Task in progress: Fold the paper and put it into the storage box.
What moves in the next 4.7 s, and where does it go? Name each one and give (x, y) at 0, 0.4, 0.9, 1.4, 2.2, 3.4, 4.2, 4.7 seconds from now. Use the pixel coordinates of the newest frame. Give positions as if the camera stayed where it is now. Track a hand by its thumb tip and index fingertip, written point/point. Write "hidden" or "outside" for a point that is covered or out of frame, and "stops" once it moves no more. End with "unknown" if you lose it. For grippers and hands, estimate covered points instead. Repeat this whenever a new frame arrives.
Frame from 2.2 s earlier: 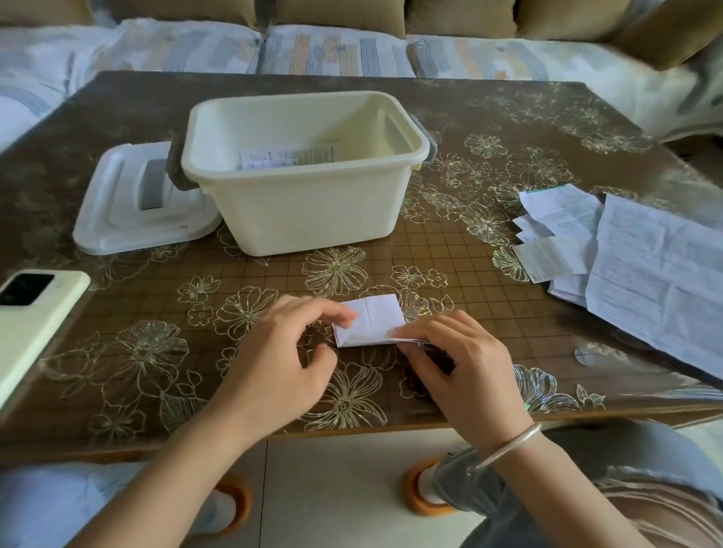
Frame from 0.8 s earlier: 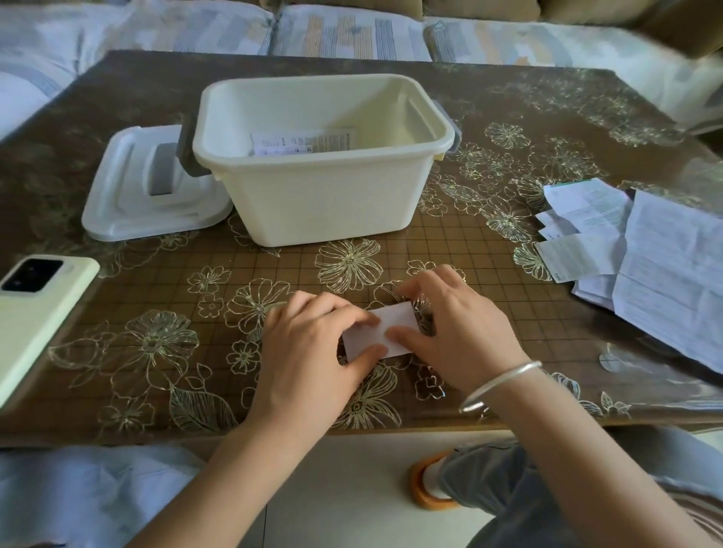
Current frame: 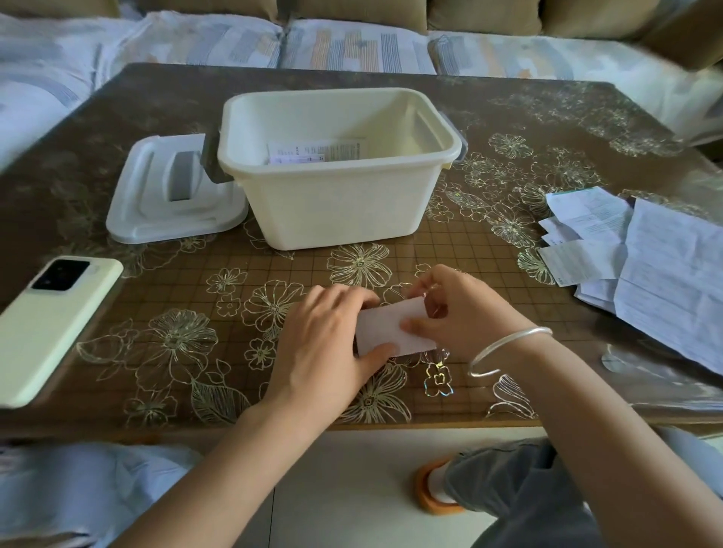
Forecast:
folded white paper: (393, 328) (391, 324) (323, 161) (299, 91) (279, 210) hidden hidden hidden
small folded grayish printed slip: (577, 261) (577, 261) (577, 261) (577, 261) (577, 261) (577, 261) (480, 300) (442, 329)
left hand: (398, 346)/(378, 302) (381, 306)/(379, 307) (301, 152)/(305, 157) (279, 65)/(289, 77) (273, 79)/(286, 90) (374, 72)/(380, 90) (422, 274)/(437, 272) (434, 334)/(438, 287)
right hand: (399, 319)/(408, 294) (401, 310)/(402, 275) (356, 176)/(357, 154) (324, 72)/(315, 76) (286, 203)/(293, 198) (420, 109)/(416, 122) (464, 326)/(454, 294) (438, 347)/(451, 282)

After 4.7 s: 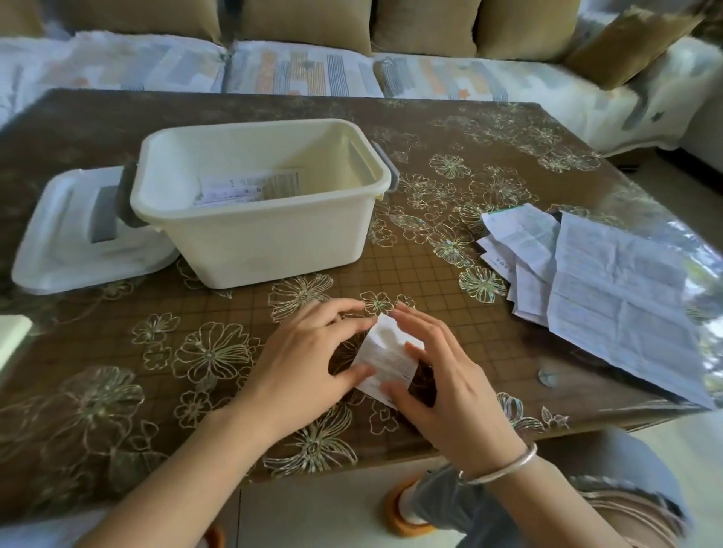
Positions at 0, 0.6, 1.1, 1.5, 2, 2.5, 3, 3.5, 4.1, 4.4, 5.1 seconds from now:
small folded grayish printed slip: (387, 359) (346, 255) (232, 169) (220, 199) (213, 225) (220, 233) hidden hidden hidden hidden hidden
white leaflet with green stripes: (524, 235) (524, 235) hidden hidden hidden hidden hidden (492, 239) (441, 294) (438, 288) (333, 347)
left hand: (379, 366)/(381, 316) (329, 261)/(331, 248) (189, 108)/(205, 124) (193, 125)/(205, 136) (190, 127)/(206, 140) (188, 125)/(203, 140) (350, 154)/(351, 175) (401, 280)/(407, 292) (344, 330)/(357, 332) (321, 335)/(341, 318) (297, 370)/(300, 350)
right hand: (383, 380)/(390, 312) (354, 297)/(357, 276) (237, 155)/(233, 152) (214, 194)/(230, 187) (208, 225)/(230, 215) (214, 219)/(224, 228) (438, 224)/(435, 219) (462, 274)/(470, 251) (375, 370)/(400, 317) (420, 352)/(418, 347) (384, 358)/(365, 332)

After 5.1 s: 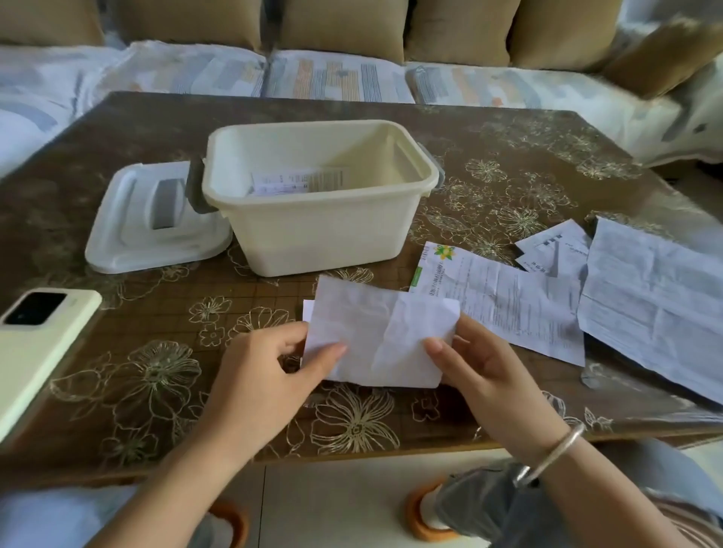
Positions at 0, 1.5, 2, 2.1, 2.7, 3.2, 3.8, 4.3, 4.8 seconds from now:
white leaflet with green stripes: (381, 333) (358, 341) (357, 341) (356, 341) (353, 342) (350, 342) (354, 327) (362, 354) (360, 361)
left hand: (348, 352)/(348, 335) (323, 347)/(340, 325) (339, 362)/(345, 333) (341, 365)/(344, 334) (354, 372)/(347, 332) (294, 360)/(341, 336) (345, 388)/(338, 345) (332, 345)/(317, 349) (333, 353)/(327, 325)
right hand: (431, 345)/(412, 321) (395, 335)/(397, 322) (357, 358)/(390, 323) (375, 360)/(394, 327) (378, 354)/(374, 319) (381, 358)/(373, 327) (372, 353)/(376, 356) (387, 335)/(400, 320) (382, 349)/(392, 333)

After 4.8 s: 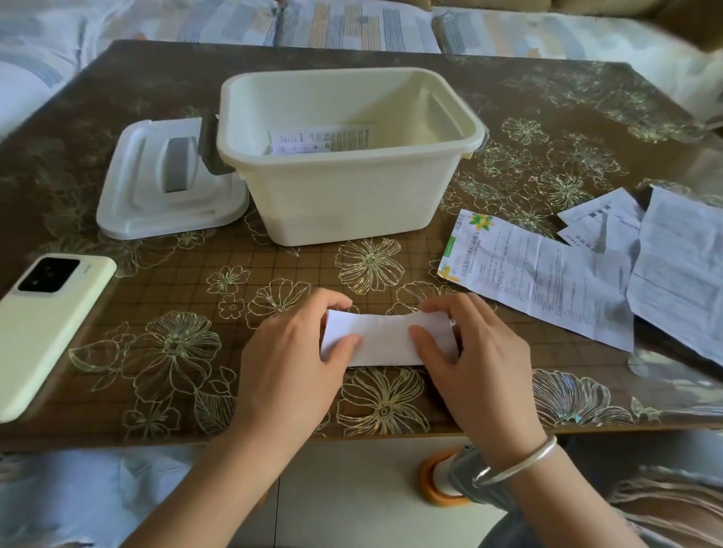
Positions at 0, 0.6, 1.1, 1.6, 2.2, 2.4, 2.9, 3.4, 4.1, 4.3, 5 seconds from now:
white leaflet with green stripes: (389, 339) (388, 339) (385, 339) (390, 340) (382, 338) (375, 339) (379, 342) (390, 361) (408, 358) (409, 363) (393, 337)
left hand: (360, 330)/(353, 300) (355, 333)/(348, 302) (351, 325)/(351, 327) (390, 351)/(358, 327) (390, 345)/(356, 325) (379, 350)/(357, 324) (316, 343)/(350, 330) (346, 350)/(354, 333) (400, 442)/(387, 357) (406, 426)/(386, 370) (375, 335)/(357, 350)
right hand: (412, 327)/(423, 310) (418, 327)/(418, 321) (385, 344)/(418, 332) (448, 362)/(421, 322) (419, 316)/(395, 302) (398, 327)/(396, 324) (397, 318)/(397, 305) (387, 343)/(418, 340) (471, 374)/(413, 362) (470, 384)/(413, 368) (408, 341)/(420, 315)

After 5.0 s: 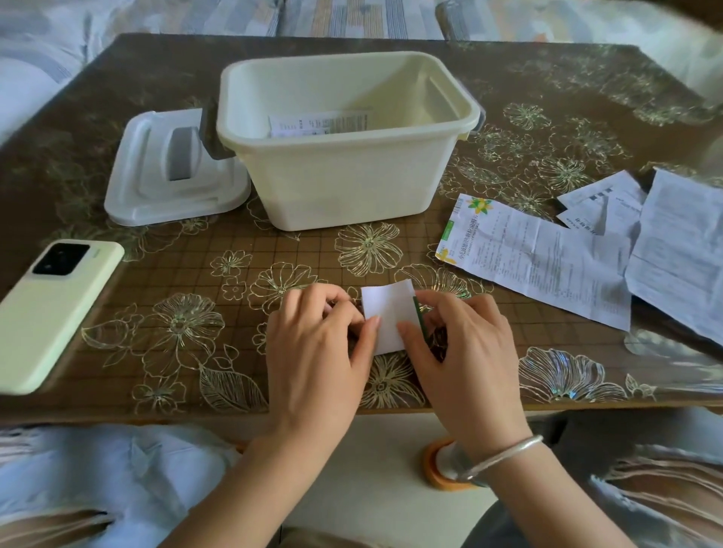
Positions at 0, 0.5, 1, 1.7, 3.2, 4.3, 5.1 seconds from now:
white leaflet with green stripes: (391, 316) (389, 322) (392, 324) (377, 280) (292, 127) (299, 180) (299, 191)
left hand: (372, 314)/(356, 330) (371, 324)/(382, 297) (382, 348)/(385, 311) (354, 287)/(356, 270) (258, 64)/(290, 77) (257, 63)/(288, 81) (260, 73)/(287, 81)
right hand: (405, 320)/(417, 296) (405, 322)/(404, 306) (441, 319)/(409, 301) (409, 261)/(399, 258) (273, 113)/(287, 124) (290, 185)/(296, 175) (285, 184)/(293, 178)

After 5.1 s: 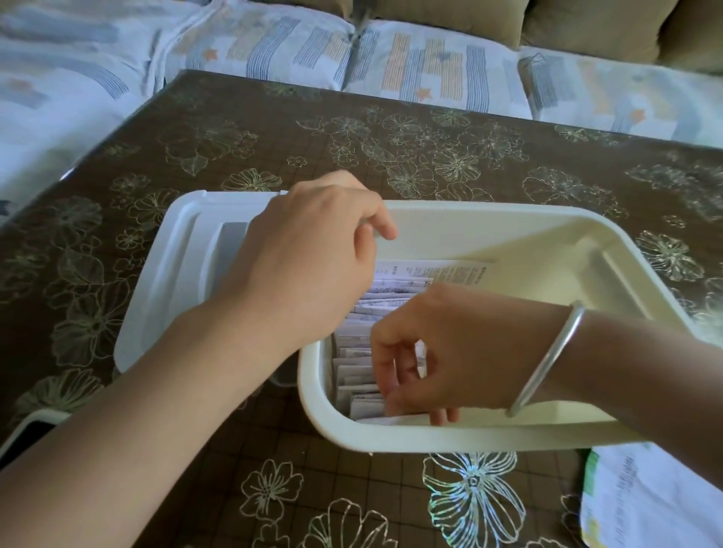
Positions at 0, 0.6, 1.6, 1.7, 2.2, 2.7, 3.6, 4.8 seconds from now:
leaflet with yellow-green flower logo: (653, 503) (653, 503) (625, 525) (692, 543) (487, 545) (457, 541) (455, 543) outside
left hand: (361, 216)/(396, 229) (597, 298)/(604, 287) outside/(529, 513) outside outside outside outside outside
right hand: (375, 399)/(386, 390) outside outside outside outside outside outside outside

